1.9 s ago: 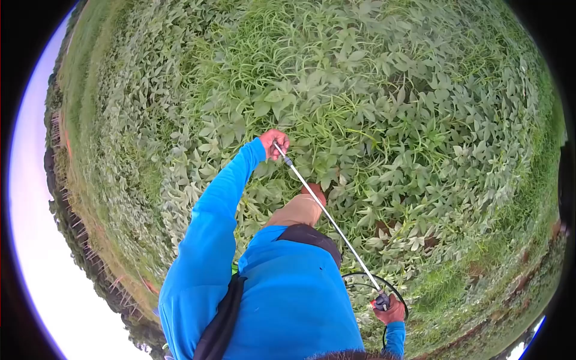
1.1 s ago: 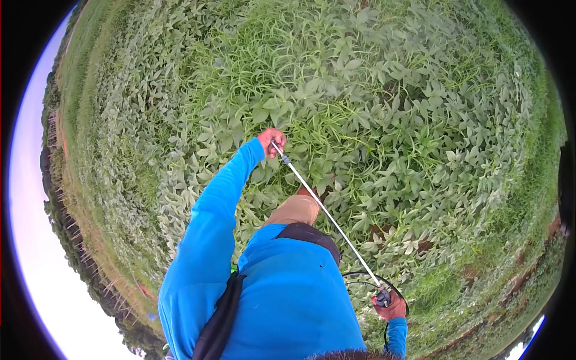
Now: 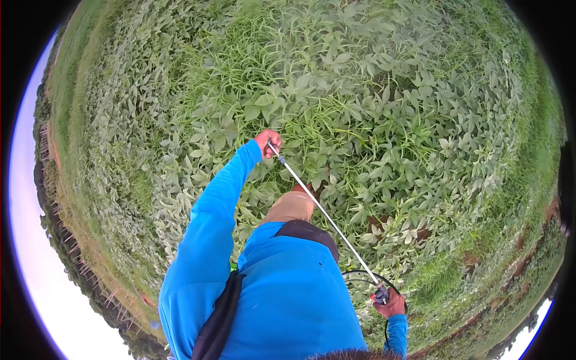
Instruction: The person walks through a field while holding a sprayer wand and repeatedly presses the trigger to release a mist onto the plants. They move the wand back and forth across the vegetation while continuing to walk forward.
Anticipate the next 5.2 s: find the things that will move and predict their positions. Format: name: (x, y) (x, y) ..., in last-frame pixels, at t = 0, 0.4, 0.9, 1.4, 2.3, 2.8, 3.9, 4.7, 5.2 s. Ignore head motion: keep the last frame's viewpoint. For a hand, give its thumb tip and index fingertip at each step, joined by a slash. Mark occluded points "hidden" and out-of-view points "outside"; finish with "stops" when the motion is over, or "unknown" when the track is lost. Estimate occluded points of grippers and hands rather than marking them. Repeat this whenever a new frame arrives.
metal sprayer wand with black and red handle: (334, 226) (333, 222) (347, 154) (477, 187) (470, 95) outside hidden hidden hidden
left hand: (276, 141)/(276, 144) (266, 113)/(284, 133) (309, 175)/(304, 182) (311, 175)/(307, 182) (304, 150)/(304, 154) (308, 138)/(308, 143) (348, 50)/(343, 58) (389, 21)/(387, 27) (415, 9)/(412, 13)
right hand: (375, 302)/(387, 297) (367, 306)/(379, 297) (359, 256)/(361, 244) (438, 253)/(429, 253) (458, 155)/(445, 158) (413, 50)/(407, 61) (488, 22)/(484, 24) unknown

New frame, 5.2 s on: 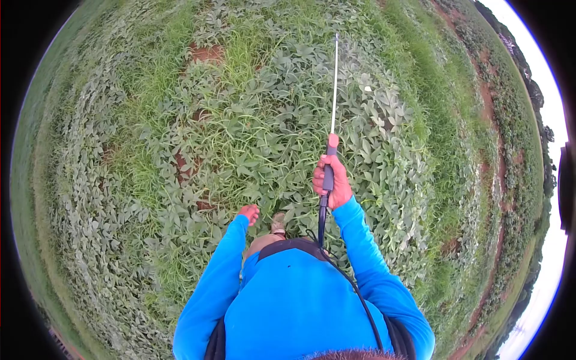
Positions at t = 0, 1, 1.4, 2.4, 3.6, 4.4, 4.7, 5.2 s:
metal sprayer wand with black and red handle: (334, 112) (279, 66) (321, 35) (245, 11) outside outside outside outside
left hand: (256, 206)/(258, 212) (237, 202)/(240, 208) (237, 163)/(239, 170) (228, 113)/(228, 123) (248, 63)/(249, 69) (245, 45)/(246, 50) (243, 49)/(244, 54) (238, 44)/(239, 47)
right hand: (328, 156)/(325, 166) (283, 99)/(282, 110) (307, 57)/(305, 65) (266, 31)/(265, 37) outside outside outside outside

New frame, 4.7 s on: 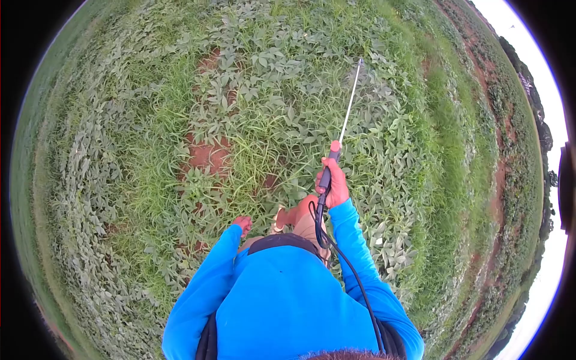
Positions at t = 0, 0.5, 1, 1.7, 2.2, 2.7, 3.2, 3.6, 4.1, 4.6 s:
metal sprayer wand with black and red handle: (345, 126) (289, 87) (290, 39) (349, 23) (305, 14) outside outside outside outside outside
left hand: (250, 217)/(251, 223) (243, 201)/(245, 205) (252, 137)/(252, 143) (249, 126)/(245, 133) (262, 106)/(261, 113) (268, 72)/(268, 78) (278, 61)/(277, 65) (272, 58)/(272, 63) (268, 49)/(269, 55) (271, 31)/(271, 35)
right hand: (331, 159)/(323, 163) (299, 121)/(298, 130) (299, 64)/(299, 72) (342, 37)/(339, 44) (316, 32)/(317, 38) (296, 5)/(297, 9) outside/(330, 3) outside outside outside

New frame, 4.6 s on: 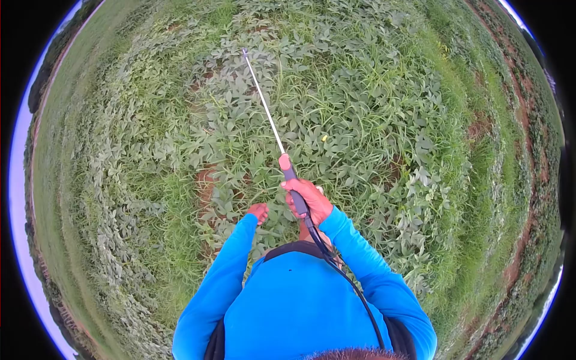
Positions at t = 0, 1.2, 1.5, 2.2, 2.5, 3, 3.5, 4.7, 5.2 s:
metal sprayer wand with black and red handle: (275, 131) (360, 64) (339, 62) (288, 15) (307, 14) (368, 20) (351, 2) outside outside
left hand: (265, 204)/(267, 211) (270, 156)/(271, 165) (263, 168)/(263, 167) (278, 106)/(280, 114) (272, 111)/(273, 119) (278, 138)/(280, 146) (288, 98)/(288, 104) (278, 73)/(280, 77) (300, 24)/(302, 29)
right hand: (286, 184)/(291, 189) (356, 94)/(354, 104) (339, 93)/(337, 103) (307, 36)/(308, 44) (310, 34)/(311, 42) (360, 37)/(357, 42) (349, 16)/(348, 21) outside outside

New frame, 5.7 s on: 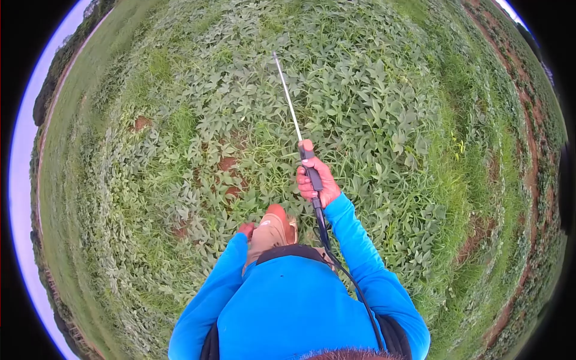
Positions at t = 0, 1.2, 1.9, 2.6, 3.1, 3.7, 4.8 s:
metal sprayer wand with black and red handle: (295, 122) (215, 43) (283, 19) outside outside outside outside
left hand: (253, 224)/(255, 229) (239, 159)/(242, 164) (246, 140)/(248, 148) (245, 94)/(247, 100) (243, 84)/(245, 90) (251, 69)/(252, 74) (262, 43)/(263, 48)
right hand: (307, 160)/(306, 173) (228, 54)/(230, 61) (280, 35)/(280, 42) (304, 8)/(302, 14) (284, 7)/(282, 11) (276, 3)/(277, 7) outside

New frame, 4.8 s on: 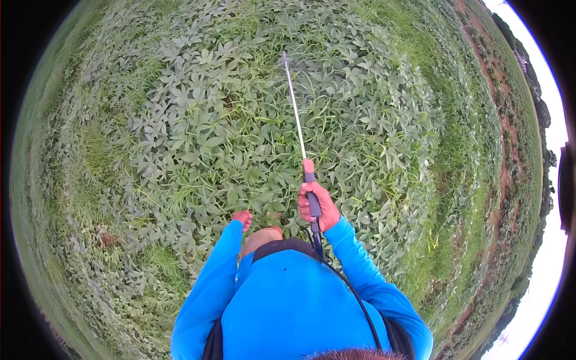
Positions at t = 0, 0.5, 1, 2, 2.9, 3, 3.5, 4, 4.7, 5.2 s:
metal sprayer wand with black and red handle: (301, 139) (269, 131) (362, 93) (287, 4) (371, 25) (373, 24) outside outside outside outside
left hand: (248, 211)/(250, 217) (245, 199)/(247, 206) (252, 191)/(254, 198) (239, 115)/(241, 123) (242, 99)/(240, 106) (244, 100)/(240, 107) (259, 64)/(260, 70) (254, 38)/(255, 43) (257, 42)/(258, 47) (268, 33)/(268, 37)
right hand: (308, 183)/(308, 192) (297, 183)/(298, 191) (358, 135)/(354, 144) (298, 27)/(297, 35) (366, 52)/(367, 59) (367, 50)/(367, 56) (326, 11)/(326, 16) outside outside outside

